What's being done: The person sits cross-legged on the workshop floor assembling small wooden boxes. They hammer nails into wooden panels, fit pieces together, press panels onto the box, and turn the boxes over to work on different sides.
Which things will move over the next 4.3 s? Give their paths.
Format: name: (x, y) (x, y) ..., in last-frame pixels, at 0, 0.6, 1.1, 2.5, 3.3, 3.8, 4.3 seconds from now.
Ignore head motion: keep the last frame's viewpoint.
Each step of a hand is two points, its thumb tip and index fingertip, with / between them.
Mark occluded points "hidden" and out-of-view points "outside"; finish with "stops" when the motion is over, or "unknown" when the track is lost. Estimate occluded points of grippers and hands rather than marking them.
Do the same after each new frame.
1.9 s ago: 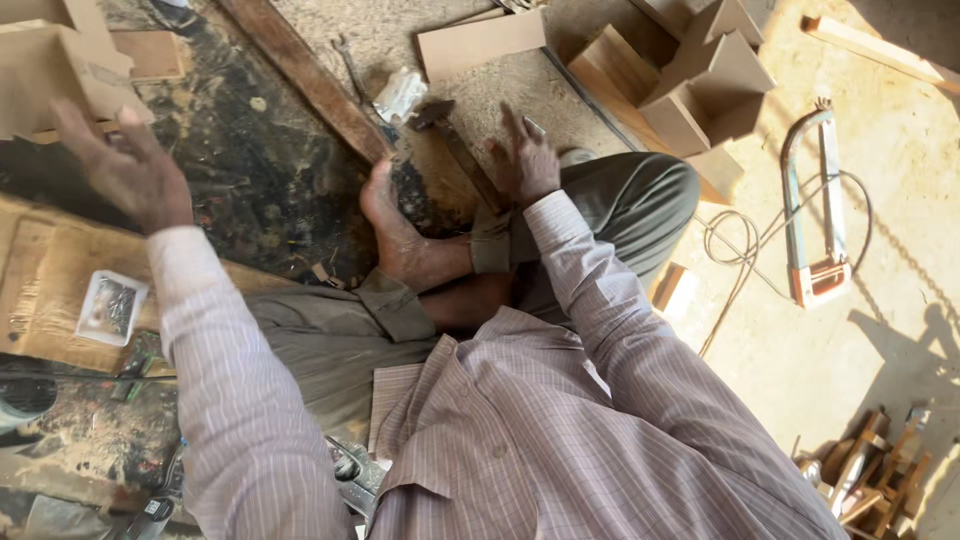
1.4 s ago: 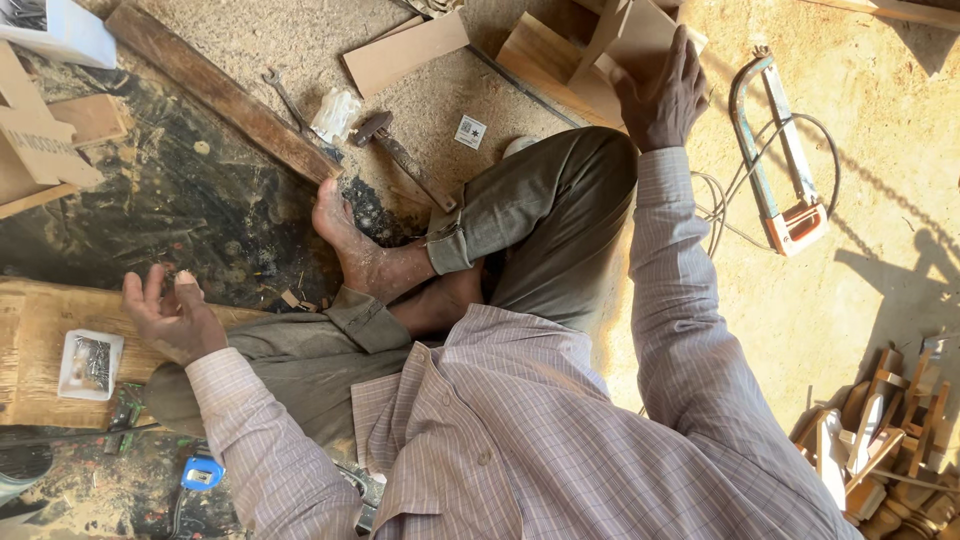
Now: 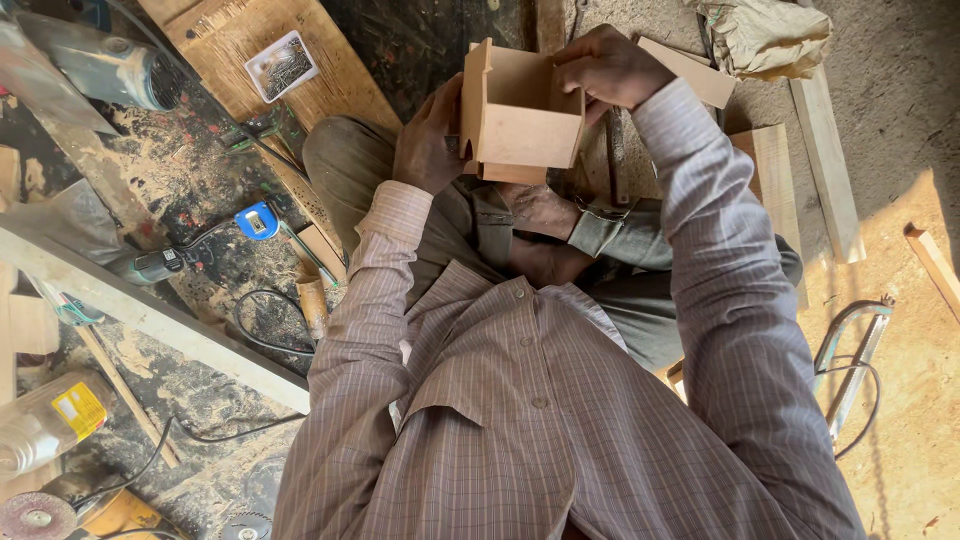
open plain wooden box: (522, 108) (492, 97) stops
small rectangular wooden panel: (530, 137) (488, 118) stops
crumpled plastic glue cup: (597, 67) (597, 67) (597, 67) (597, 67) (604, 74) (553, 192) (523, 205)
left hand: (488, 156)/(462, 70) (480, 168)/(420, 66) (436, 170)/(408, 84) (340, 202)/(298, 192) (329, 202)/(287, 189) (490, 172)/(517, 124) (477, 169)/(516, 132)
right hand: (568, 79)/(557, 62) (515, 55)/(528, 53) (567, 37)/(557, 64) (615, 150)/(646, 123) (604, 84)/(604, 28) (583, 207)/(538, 169) (494, 269)/(520, 208)

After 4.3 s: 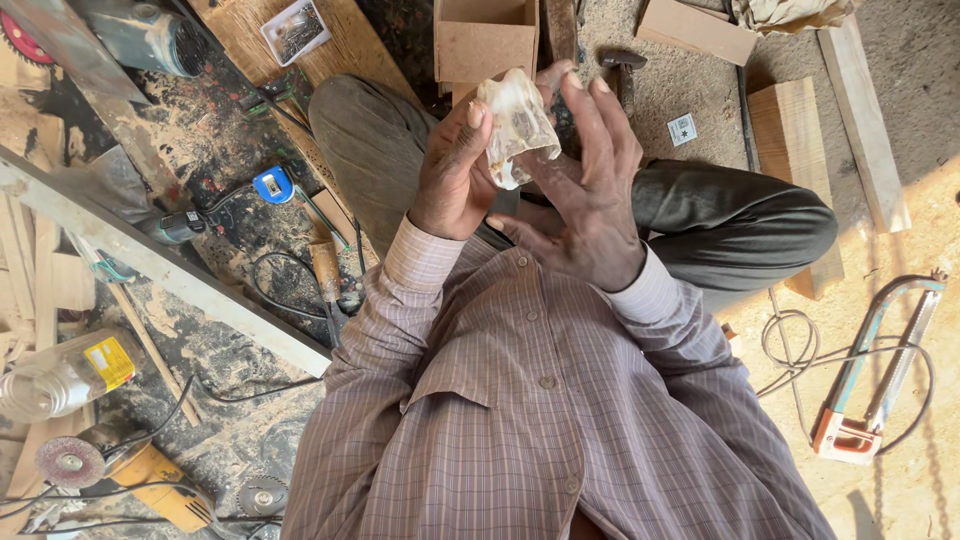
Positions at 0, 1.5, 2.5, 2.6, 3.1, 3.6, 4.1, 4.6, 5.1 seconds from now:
open plain wooden box: (486, 33) (486, 33) (488, 44) (497, 45) (503, 52) (496, 43) stops
small rectangular wooden panel: (483, 51) (483, 51) (477, 57) (482, 61) (491, 62) (446, 53) (442, 68) stops
crumpled plastic glue cup: (514, 127) (252, 141) (242, 155) stops
left hand: (476, 110)/(517, 76) (293, 142)/(239, 128) (458, 102)/(424, 42) (471, 99)/(452, 36) (474, 125)/(449, 40) (481, 103)/(458, 39) (463, 120)/(444, 48) (454, 121)/(436, 55) (450, 125)/(436, 63)
right hand: (497, 221)/(521, 153) (605, 180)/(596, 140) (514, 99)/outside (517, 101)/outside (518, 120)/outside (499, 136)/outside (484, 164)/(471, 67) (474, 137)/(465, 52) (472, 122)/(465, 37)

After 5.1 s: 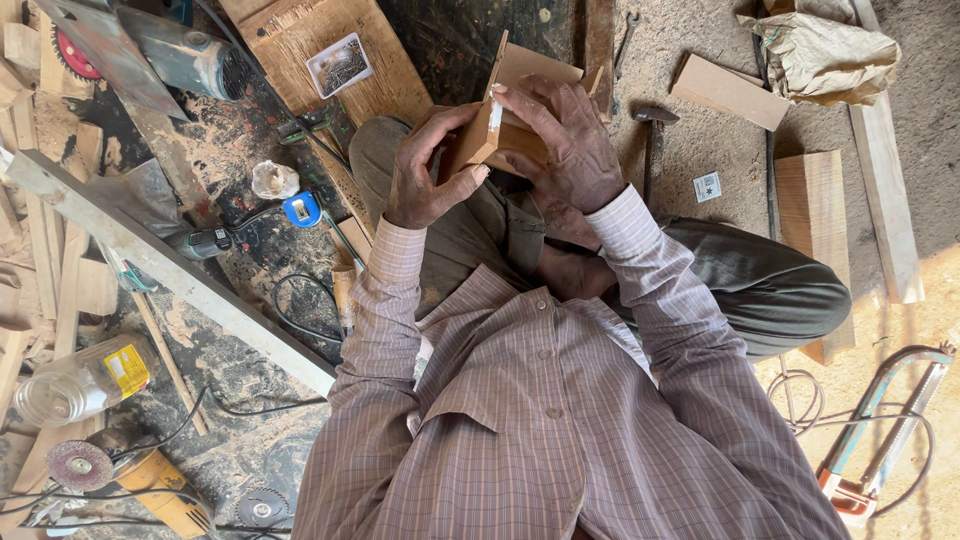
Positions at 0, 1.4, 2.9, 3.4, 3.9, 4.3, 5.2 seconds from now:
small rectangular wooden panel: (480, 132) (483, 128) (432, 108) (437, 103) (442, 99) (444, 97) (438, 103)
left hand: (483, 172)/(474, 110) (487, 161)/(476, 104) (409, 135)/(409, 100) (414, 128)/(421, 91) (423, 124)/(425, 85) (418, 123)/(429, 87) (409, 127)/(420, 93)
right hand: (502, 164)/(505, 88) (517, 196)/(503, 141) (477, 160)/(490, 92) (481, 210)/(491, 86) (486, 209)/(490, 97) (488, 214)/(502, 84) (476, 177)/(493, 82)

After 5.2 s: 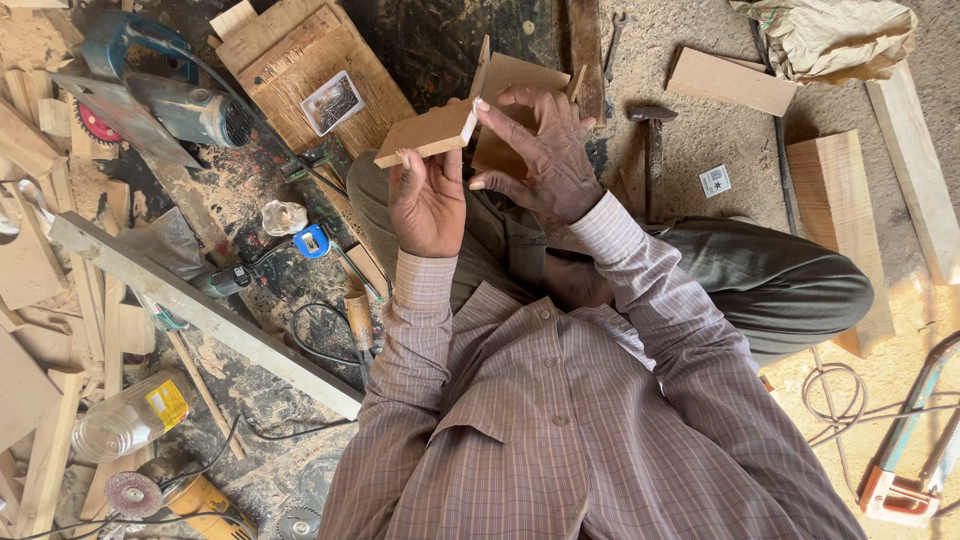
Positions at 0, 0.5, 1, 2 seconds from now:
small rectangular wooden panel: (426, 132) (422, 133) (444, 134) (504, 134)
left hand: (404, 155)/(413, 121) (399, 156)/(406, 117) (451, 172)/(391, 112) (490, 183)/(467, 96)
right hand: (473, 197)/(479, 105) (474, 182)/(487, 93) (511, 174)/(583, 69) (523, 189)/(603, 77)

